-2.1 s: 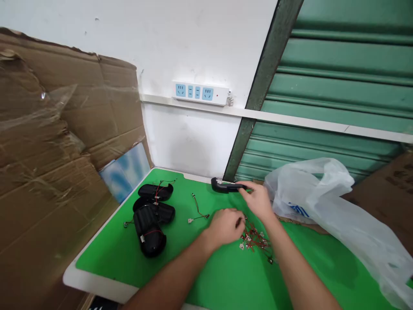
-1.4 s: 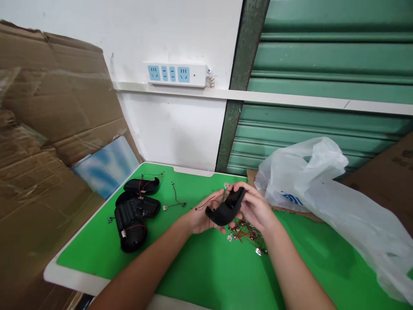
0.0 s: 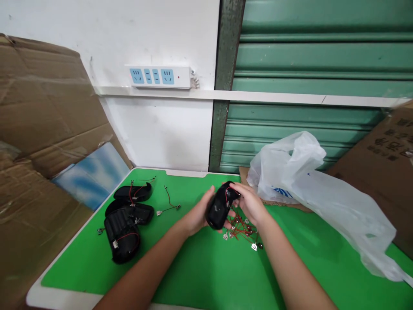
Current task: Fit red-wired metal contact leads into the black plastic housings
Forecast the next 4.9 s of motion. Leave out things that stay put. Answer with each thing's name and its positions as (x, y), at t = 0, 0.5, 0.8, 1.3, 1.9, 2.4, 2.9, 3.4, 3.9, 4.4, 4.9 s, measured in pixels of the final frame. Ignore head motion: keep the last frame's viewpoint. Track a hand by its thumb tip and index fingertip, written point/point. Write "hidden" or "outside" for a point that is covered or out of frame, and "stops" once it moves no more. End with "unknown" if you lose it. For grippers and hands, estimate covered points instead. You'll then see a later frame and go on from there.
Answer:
black plastic housing: (221, 206) (208, 190) (223, 199) (217, 202) (216, 201) (214, 198) stops
left hand: (215, 187)/(231, 202) (218, 192)/(207, 179) (200, 180)/(225, 188) (217, 187)/(221, 183) (216, 193)/(219, 186) (214, 197)/(214, 185) (216, 197)/(215, 180) stops
right hand: (229, 185)/(226, 188) (225, 191)/(221, 187) (232, 186)/(228, 182) (224, 186)/(229, 189) (220, 190)/(226, 187) (219, 196)/(212, 194) (221, 199)/(217, 185) (222, 198)/(218, 183) (221, 198)/(218, 185) (222, 198)/(219, 190) (221, 198)/(217, 190)

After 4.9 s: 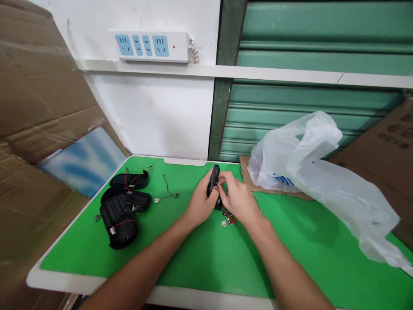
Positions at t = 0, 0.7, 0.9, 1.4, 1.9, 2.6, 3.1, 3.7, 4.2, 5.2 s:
right hand: (221, 186)/(217, 178) (220, 187)/(215, 176) (221, 188)/(215, 177) (220, 184)/(217, 172) (220, 185)/(218, 187) (227, 180)/(226, 166) (221, 190)/(220, 165) (218, 191)/(218, 168) (216, 190)/(218, 169) (220, 184)/(218, 166)

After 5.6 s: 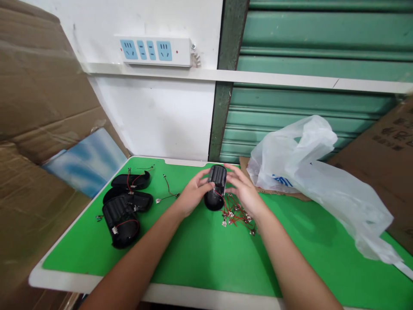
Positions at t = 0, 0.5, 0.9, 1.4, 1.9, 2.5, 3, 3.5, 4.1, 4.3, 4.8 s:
black plastic housing: (216, 187) (206, 183) (209, 187) (213, 191) stops
red-wired metal contact lead: hidden (231, 204) (228, 197) (228, 186) (220, 184) stops
left hand: (216, 183)/(213, 170) (207, 178)/(209, 174) unknown
right hand: (227, 177)/(224, 167) (236, 202)/(238, 205) (232, 188)/(233, 191) (231, 177)/(233, 180) (228, 178)/(228, 179) (225, 178)/(225, 181) (224, 178)/(225, 181) (223, 179)/(224, 181) (225, 175)/(225, 179) (225, 176)/(226, 178) (223, 179)/(223, 180)

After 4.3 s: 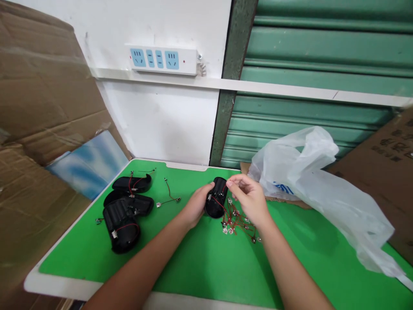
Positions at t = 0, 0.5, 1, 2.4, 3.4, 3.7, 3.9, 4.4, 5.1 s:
left hand: (218, 183)/(221, 191) (217, 183)/(218, 189) (213, 183)/(215, 186) (210, 183)/(212, 183) (217, 189)/(216, 180) (221, 190)/(218, 179) (222, 192)/(219, 179) (221, 196)/(220, 176) (220, 197)/(218, 178)
right hand: (227, 182)/(228, 184) (225, 185)/(225, 186) (222, 186)/(222, 188) (223, 184)/(224, 185) (229, 185)/(226, 179) (222, 195)/(221, 172) (221, 196)/(220, 172) (220, 198)/(219, 172) (217, 196)/(219, 170)

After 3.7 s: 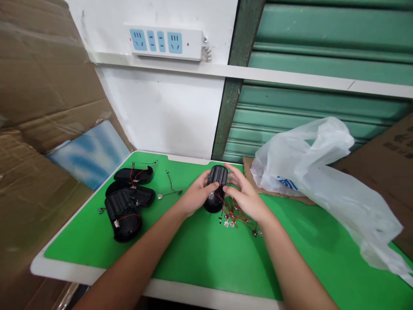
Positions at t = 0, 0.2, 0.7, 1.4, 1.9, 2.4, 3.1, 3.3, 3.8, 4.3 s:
left hand: (223, 183)/(221, 173) (224, 185)/(222, 173) (224, 189)/(223, 170) (222, 190)/(220, 172) (223, 186)/(220, 171) (224, 188)/(221, 172) (224, 196)/(224, 172) (225, 195)/(223, 172) (225, 195)/(227, 178) (220, 195)/(225, 178)
right hand: (224, 188)/(223, 165) (223, 189)/(222, 165) (222, 191)/(222, 165) (220, 190)/(222, 164) (223, 188)/(224, 162) (223, 188)/(223, 166) (223, 200)/(220, 171) (223, 199)/(219, 171) (219, 199)/(217, 174) (218, 198)/(217, 174)

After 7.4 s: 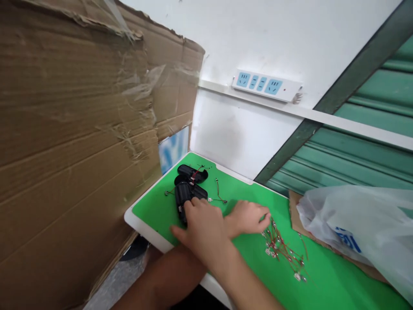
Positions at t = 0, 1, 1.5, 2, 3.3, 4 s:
black plastic housing: (185, 202) (267, 210) (267, 218) (274, 203) (268, 207) (265, 206)
right hand: (176, 224)/(187, 215) (282, 204)/(281, 209) (280, 208)/(277, 209) (290, 206)/(282, 200) (279, 208)/(273, 203) (274, 209)/(276, 205)

